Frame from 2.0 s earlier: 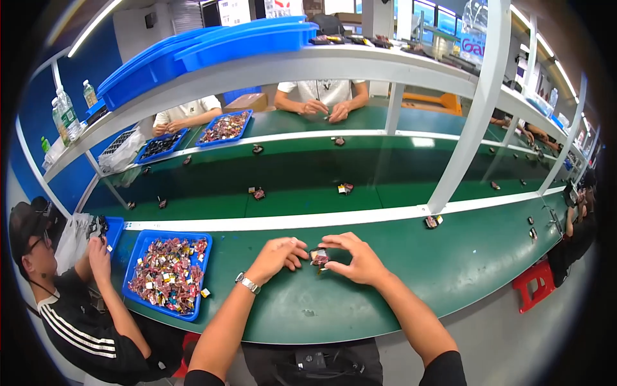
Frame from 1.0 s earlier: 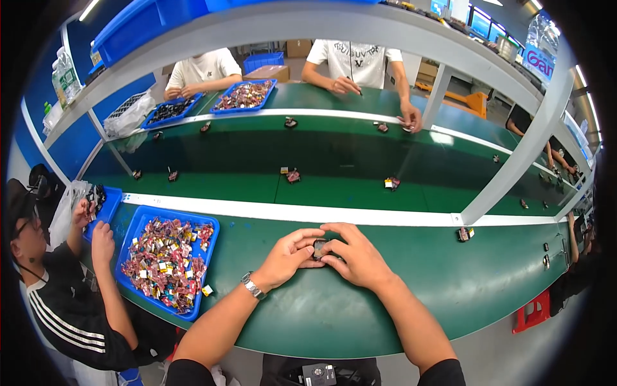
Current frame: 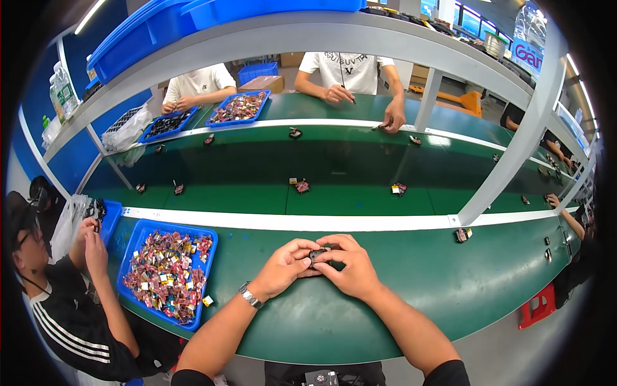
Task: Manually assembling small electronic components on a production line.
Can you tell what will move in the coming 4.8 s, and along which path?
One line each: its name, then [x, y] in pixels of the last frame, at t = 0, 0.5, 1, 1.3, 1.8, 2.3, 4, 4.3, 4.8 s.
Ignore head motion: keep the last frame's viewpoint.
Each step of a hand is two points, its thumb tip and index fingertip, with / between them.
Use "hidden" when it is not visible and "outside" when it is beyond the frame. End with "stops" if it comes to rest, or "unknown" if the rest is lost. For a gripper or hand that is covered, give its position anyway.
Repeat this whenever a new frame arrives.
small black and red electronic module: [318, 256] [319, 258] [320, 254] [316, 256] [318, 255] [316, 253] [313, 254] [316, 256] [337, 224]
left hand: [309, 259]/[318, 247] [307, 256]/[315, 248] [307, 256]/[313, 248] [303, 255]/[310, 247] [304, 256]/[310, 247] [304, 254]/[311, 244] [306, 253]/[312, 246] [307, 253]/[312, 245] [300, 247]/[304, 234]
right hand: [318, 267]/[317, 261] [319, 266]/[315, 257] [317, 267]/[311, 256] [318, 266]/[313, 255] [317, 268]/[311, 257] [320, 266]/[317, 260] [321, 260]/[317, 254] [320, 259]/[318, 254] [335, 232]/[339, 219]

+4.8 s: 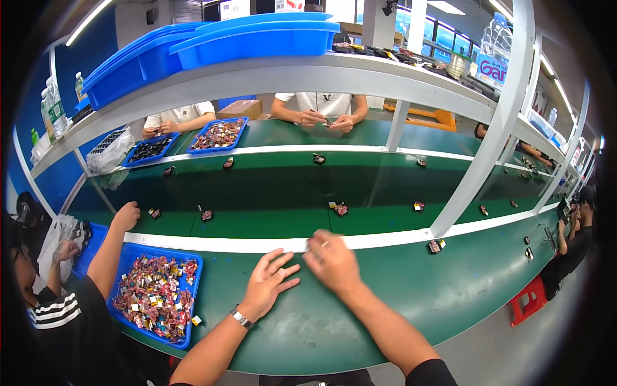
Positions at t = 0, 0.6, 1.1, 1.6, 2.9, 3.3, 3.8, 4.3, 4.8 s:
small black and red electronic module: [312, 245] [384, 227] [432, 211] stops
small black and red electronic module: [340, 208] [340, 208] [334, 229] [303, 295] [311, 285] [311, 285] [313, 283] [313, 280] [313, 278]
left hand: [280, 268]/[283, 256] [354, 376]/[374, 371] [285, 272]/[296, 266] [300, 280]/[312, 274] [305, 288]/[312, 273] [302, 286]/[309, 274] [300, 284]/[308, 272] [300, 281]/[305, 270] [299, 279]/[302, 270]
right hand: [313, 253]/[316, 241] [343, 216]/[358, 204] [336, 236]/[347, 218] [320, 296]/[310, 269] [313, 288]/[312, 283] [313, 292]/[310, 286] [311, 287]/[307, 280] [307, 287]/[304, 279] [306, 288]/[303, 279]

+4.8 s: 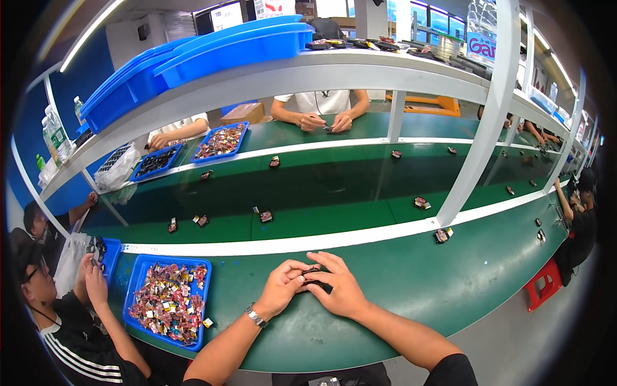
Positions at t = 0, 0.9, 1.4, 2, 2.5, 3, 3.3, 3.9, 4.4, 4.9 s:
small black and red electronic module: [311, 275] [296, 274] [290, 276] [298, 277] [306, 273] [333, 230] [343, 225] [377, 206] stops
small black and red electronic module: [265, 216] [265, 216] [265, 216] [265, 216] [265, 216] [265, 216] [265, 216] [285, 266] [286, 288] [290, 283]
left hand: [305, 277]/[307, 268] [304, 274]/[309, 264] [306, 275]/[312, 266] [307, 274]/[310, 268] [309, 280]/[310, 267] [298, 269]/[300, 258] [302, 269]/[307, 267] [281, 255]/[293, 259] [303, 272]/[313, 267] [308, 277]/[315, 266]
right hand: [311, 285]/[308, 276] [318, 277]/[314, 271] [316, 278]/[315, 273] [316, 273]/[317, 265] [315, 274]/[316, 266] [347, 225]/[350, 222] [339, 202]/[345, 197] [317, 265]/[318, 244] [321, 286]/[314, 278] [318, 283]/[317, 278]

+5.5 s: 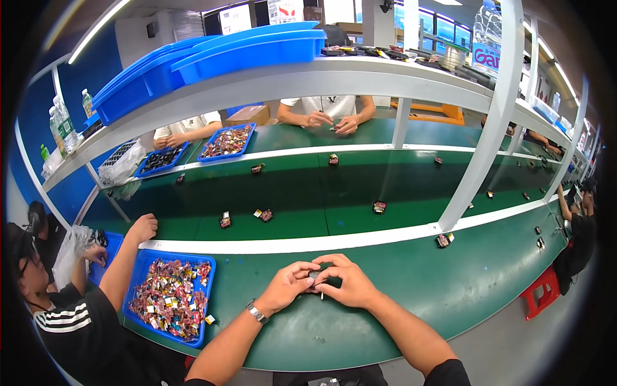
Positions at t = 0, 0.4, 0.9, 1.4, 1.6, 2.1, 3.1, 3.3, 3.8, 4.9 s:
right hand: [319, 286]/[319, 282] [320, 281]/[317, 276] [319, 283]/[315, 278] [318, 281]/[316, 276] [317, 282]/[316, 276] [318, 283]/[314, 276] [317, 278]/[311, 269] [318, 276]/[315, 269] stops

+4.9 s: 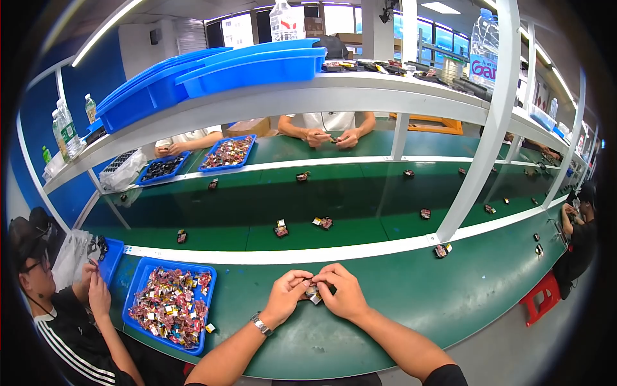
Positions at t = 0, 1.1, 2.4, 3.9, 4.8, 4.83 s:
small black and red electronic module: [312, 290] [377, 226] [421, 223] stops
small black and red electronic module: [324, 223] [324, 223] [314, 298] [316, 290] stops
right hand: [320, 285]/[316, 279] [380, 220]/[385, 219] [328, 292]/[320, 271] [316, 295]/[316, 290] [316, 294]/[312, 286] [317, 293]/[314, 285]

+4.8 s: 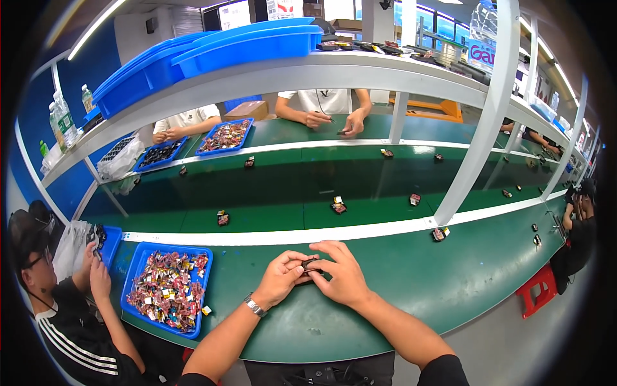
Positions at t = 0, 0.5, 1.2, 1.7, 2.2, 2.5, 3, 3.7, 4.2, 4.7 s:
small black and red electronic module: [309, 265] [310, 265] [305, 266] [303, 267] [308, 272] [310, 270] [343, 214] stops
small black and red electronic module: [338, 206] [338, 206] [338, 206] [338, 206] [338, 206] [338, 206] [328, 238] [313, 282] [303, 271] [305, 271]
right hand: [314, 274]/[310, 266] [311, 275]/[306, 267] [316, 272]/[311, 265] [316, 269]/[313, 263] [316, 264]/[315, 257] [310, 260]/[310, 254] [357, 208]/[366, 198] [321, 282]/[312, 252] [318, 272]/[317, 259] [323, 275]/[320, 269]

